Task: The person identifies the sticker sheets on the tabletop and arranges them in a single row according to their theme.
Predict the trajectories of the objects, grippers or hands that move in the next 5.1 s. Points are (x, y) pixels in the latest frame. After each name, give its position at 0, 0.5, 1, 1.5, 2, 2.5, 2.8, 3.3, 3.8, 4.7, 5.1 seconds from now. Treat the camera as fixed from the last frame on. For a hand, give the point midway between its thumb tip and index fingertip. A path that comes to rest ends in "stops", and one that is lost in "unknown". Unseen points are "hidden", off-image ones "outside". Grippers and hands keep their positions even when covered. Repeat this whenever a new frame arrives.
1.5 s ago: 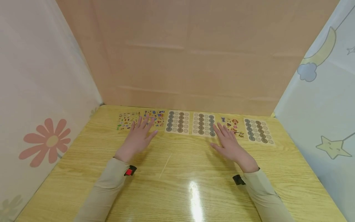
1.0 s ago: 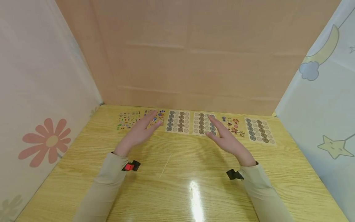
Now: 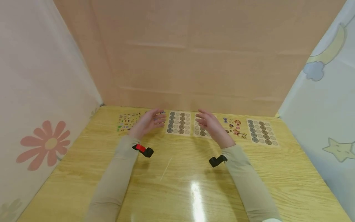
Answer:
tan sheet of round stickers: (179, 123) (179, 123) (179, 123) (178, 124) (178, 128) (178, 132) (178, 136) (177, 146) (179, 150) (156, 159) (145, 162)
left hand: (163, 110) (164, 114) (166, 115) (167, 115) (166, 119) (166, 123) (164, 127) (163, 139) (161, 144) (142, 154) (132, 155)
right hand: (202, 112) (199, 115) (198, 117) (197, 120) (197, 124) (198, 129) (198, 135) (196, 145) (195, 146) (173, 158) (162, 159)

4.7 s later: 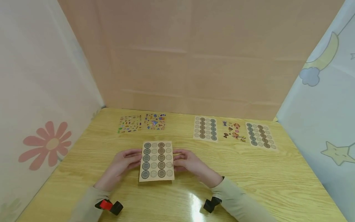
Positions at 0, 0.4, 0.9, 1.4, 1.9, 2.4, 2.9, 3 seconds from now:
tan sheet of round stickers: (157, 160) (146, 163) (135, 161) (130, 162) (128, 160) stops
left hand: (142, 155) (133, 157) (122, 157) (116, 155) (113, 154) (111, 154) (121, 151) (127, 150)
right hand: (174, 159) (163, 160) (153, 153) (150, 154) (149, 153) (148, 152) (152, 150) (154, 149)

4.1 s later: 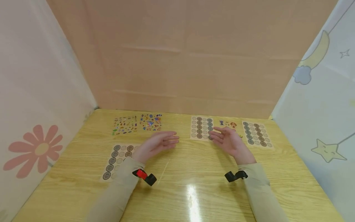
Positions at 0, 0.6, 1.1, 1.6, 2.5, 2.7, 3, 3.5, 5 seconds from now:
tan sheet of round stickers: (202, 128) (202, 128) (202, 128) (203, 129) (198, 134) (195, 134) (187, 138) (175, 146) (151, 160)
left hand: (176, 134) (183, 127) (187, 124) (187, 123) (190, 133) (187, 133) (178, 137) (164, 146) (139, 162)
right hand: (219, 128) (222, 127) (222, 125) (223, 126) (215, 133) (211, 135) (203, 140) (191, 147) (168, 157)

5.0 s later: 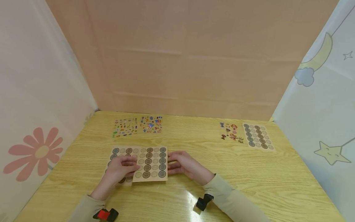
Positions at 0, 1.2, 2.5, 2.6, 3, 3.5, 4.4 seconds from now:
tan sheet of round stickers: (258, 136) (258, 136) (258, 136) (258, 136) (258, 136) (258, 136) (249, 143)
left hand: (139, 165) (138, 166) (151, 158) (160, 155) (191, 151) (206, 150) (214, 154)
right hand: (169, 160) (171, 160) (178, 155) (183, 153) (218, 143) (258, 131) (251, 145)

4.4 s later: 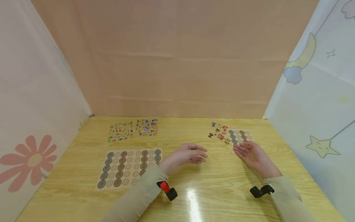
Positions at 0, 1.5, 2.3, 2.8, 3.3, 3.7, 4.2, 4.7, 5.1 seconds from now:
tan sheet of round stickers: (242, 141) (240, 143) (242, 149) (238, 150) (239, 151) (244, 148) (237, 145) (220, 146) (207, 151)
left hand: (209, 153) (228, 145) (229, 146) (229, 145) (226, 143) (228, 144) (227, 143) (212, 147) (199, 153)
right hand: (245, 143) (261, 139) (260, 147) (256, 150) (257, 150) (262, 147) (255, 144) (237, 143) (224, 147)

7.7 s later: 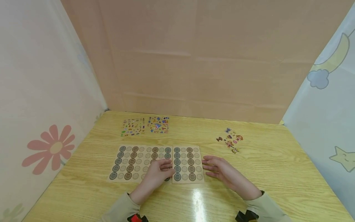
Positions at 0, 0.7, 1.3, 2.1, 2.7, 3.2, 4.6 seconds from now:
left hand: (175, 169) (175, 168) (175, 168) (187, 157) (215, 131) (224, 123) (223, 127)
right hand: (209, 161) (208, 162) (209, 164) (214, 161) (250, 144) (259, 145) (251, 142)

